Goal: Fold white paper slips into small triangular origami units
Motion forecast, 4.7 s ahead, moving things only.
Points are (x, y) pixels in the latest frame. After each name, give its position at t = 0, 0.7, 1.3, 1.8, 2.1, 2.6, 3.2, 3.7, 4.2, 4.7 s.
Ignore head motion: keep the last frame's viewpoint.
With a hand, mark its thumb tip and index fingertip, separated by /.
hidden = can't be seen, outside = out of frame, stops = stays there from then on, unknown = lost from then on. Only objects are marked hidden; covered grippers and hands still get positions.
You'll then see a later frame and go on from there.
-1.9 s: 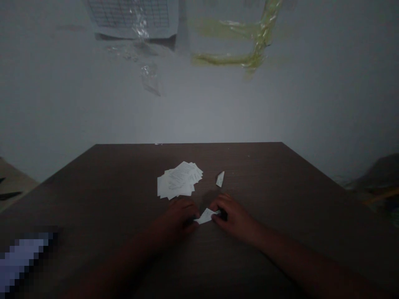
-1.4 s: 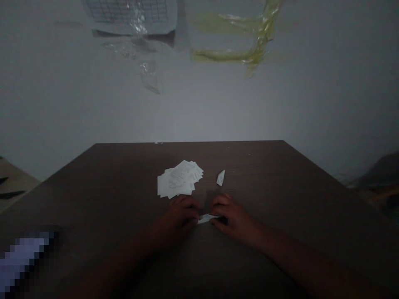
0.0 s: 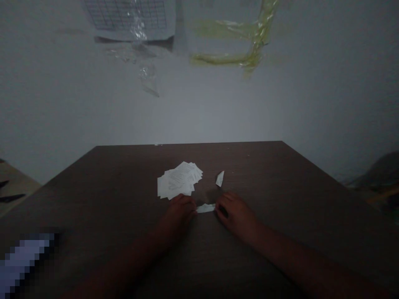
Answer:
folded white paper slip: (206, 208) (205, 209) (205, 210) (203, 207) (203, 205) (204, 210) (207, 211) (206, 213) (203, 218) (203, 220)
left hand: (192, 209)/(197, 216) (192, 210)/(198, 214) (192, 213)/(201, 208) (191, 211)/(194, 216) (192, 210)/(195, 214) (197, 219)/(203, 222) (198, 238)/(211, 221) (195, 239)/(204, 236) (194, 225)/(208, 213) (195, 227)/(208, 219)
right hand: (217, 208)/(216, 212) (215, 212)/(214, 213) (218, 214)/(214, 216) (213, 209)/(210, 213) (211, 210)/(207, 213) (210, 219)/(202, 217) (216, 218)/(208, 210) (215, 214)/(210, 210) (212, 216)/(211, 218) (211, 218)/(210, 217)

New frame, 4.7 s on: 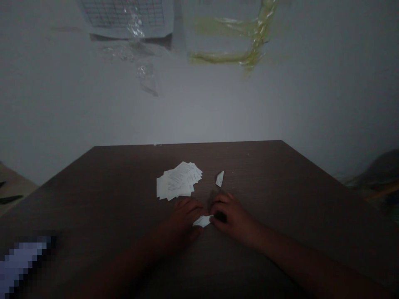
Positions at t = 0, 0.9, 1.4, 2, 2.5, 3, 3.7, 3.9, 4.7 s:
left hand: (195, 228)/(208, 219) (193, 223)/(203, 219) (192, 227)/(193, 225) (191, 219)/(198, 217) (191, 221)/(202, 217) (189, 228)/(203, 223) (189, 231)/(201, 225) (190, 227)/(194, 229) (187, 233)/(191, 238)
right hand: (211, 219)/(210, 217) (212, 234)/(209, 236) (209, 237)/(208, 236) (207, 236)/(205, 224) (207, 238)/(202, 227) (207, 239)/(203, 226) (213, 225)/(208, 226) stops

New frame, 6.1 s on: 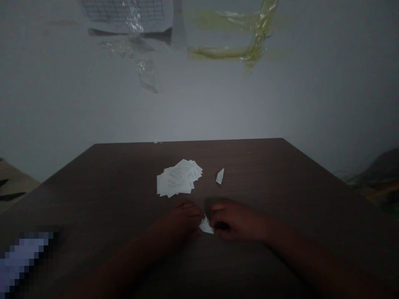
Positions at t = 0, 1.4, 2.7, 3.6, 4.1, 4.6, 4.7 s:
folded white paper slip: (206, 226) (206, 209) (204, 214) (205, 210) (207, 219) (206, 215) (207, 214)
right hand: (217, 233)/(212, 234) (202, 219)/(202, 205) (207, 208)/(204, 209) (207, 209)/(208, 203) (209, 212)/(207, 216) (212, 218)/(208, 221) (213, 217)/(208, 220)

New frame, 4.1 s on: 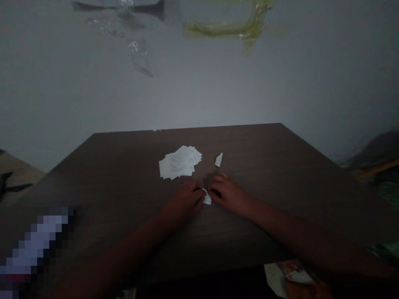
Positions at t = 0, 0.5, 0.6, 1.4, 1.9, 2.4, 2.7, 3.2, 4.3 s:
left hand: (199, 198)/(205, 199) (196, 199)/(206, 198) (196, 200)/(204, 200) (195, 223)/(209, 208) (192, 222)/(207, 205) (198, 217)/(204, 213) (197, 212)/(207, 207) (196, 203)/(202, 201) (203, 202)/(202, 202)
right hand: (208, 192)/(207, 196) (211, 197)/(207, 199) (212, 196)/(207, 199) (212, 197)/(205, 198) (206, 206)/(203, 197) (205, 211)/(200, 198) (206, 201)/(200, 198) (207, 201)/(202, 197) (210, 207)/(203, 198)

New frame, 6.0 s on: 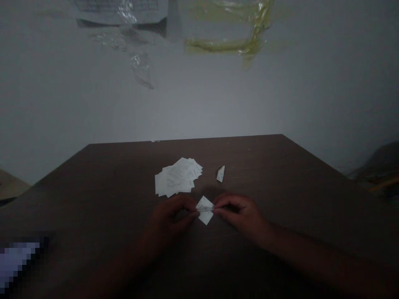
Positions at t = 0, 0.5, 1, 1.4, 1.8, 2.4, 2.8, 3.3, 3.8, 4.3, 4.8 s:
folded white paper slip: (205, 210) (209, 216) (209, 218) (209, 220) (213, 210) (210, 227) (209, 224) (211, 226) (207, 228) (209, 225) (209, 230)
left hand: (195, 212)/(194, 216) (203, 215)/(192, 221) (202, 214)/(191, 223) (206, 216)/(190, 222) (192, 207)/(182, 204) (196, 226)/(200, 228) (198, 225)/(203, 228) (199, 225)/(203, 228) (198, 226)/(203, 226) (197, 225)/(202, 227) (198, 230)/(204, 232)
right hand: (211, 210)/(212, 212) (211, 211)/(219, 216) (212, 212)/(221, 217) (208, 216)/(221, 217) (210, 205)/(222, 206) (207, 222)/(210, 224) (209, 231)/(209, 228) (211, 238)/(205, 229) (207, 226)/(204, 226) (206, 235)/(203, 225) (207, 228)/(208, 228)

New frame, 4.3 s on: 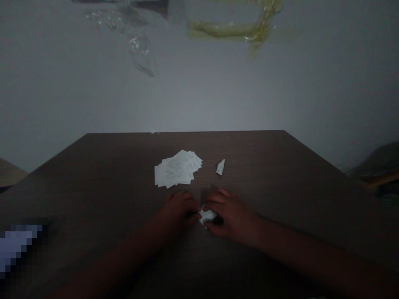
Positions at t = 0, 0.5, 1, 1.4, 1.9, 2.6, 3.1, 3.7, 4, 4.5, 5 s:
folded white paper slip: (207, 216) (206, 221) (212, 221) (211, 220) (210, 216) (210, 217) (207, 214) (207, 206) (201, 212) (202, 213) (202, 207)
left hand: (195, 216)/(200, 218) (196, 220)/(202, 223) (205, 225)/(206, 221) (206, 224)/(206, 220) (202, 221)/(205, 217) (202, 222)/(205, 218) (200, 217)/(203, 209) (196, 212)/(202, 205) (196, 217)/(201, 212) (195, 220)/(202, 214) (195, 212)/(193, 215)
right hand: (204, 226)/(201, 215) (205, 218)/(206, 219) (210, 208)/(210, 214) (211, 209)/(209, 212) (211, 201)/(212, 202) (211, 203)/(215, 201) (208, 208)/(212, 206) (211, 213)/(204, 214) (209, 226)/(200, 221) (205, 220)/(201, 216) (207, 210)/(207, 215)

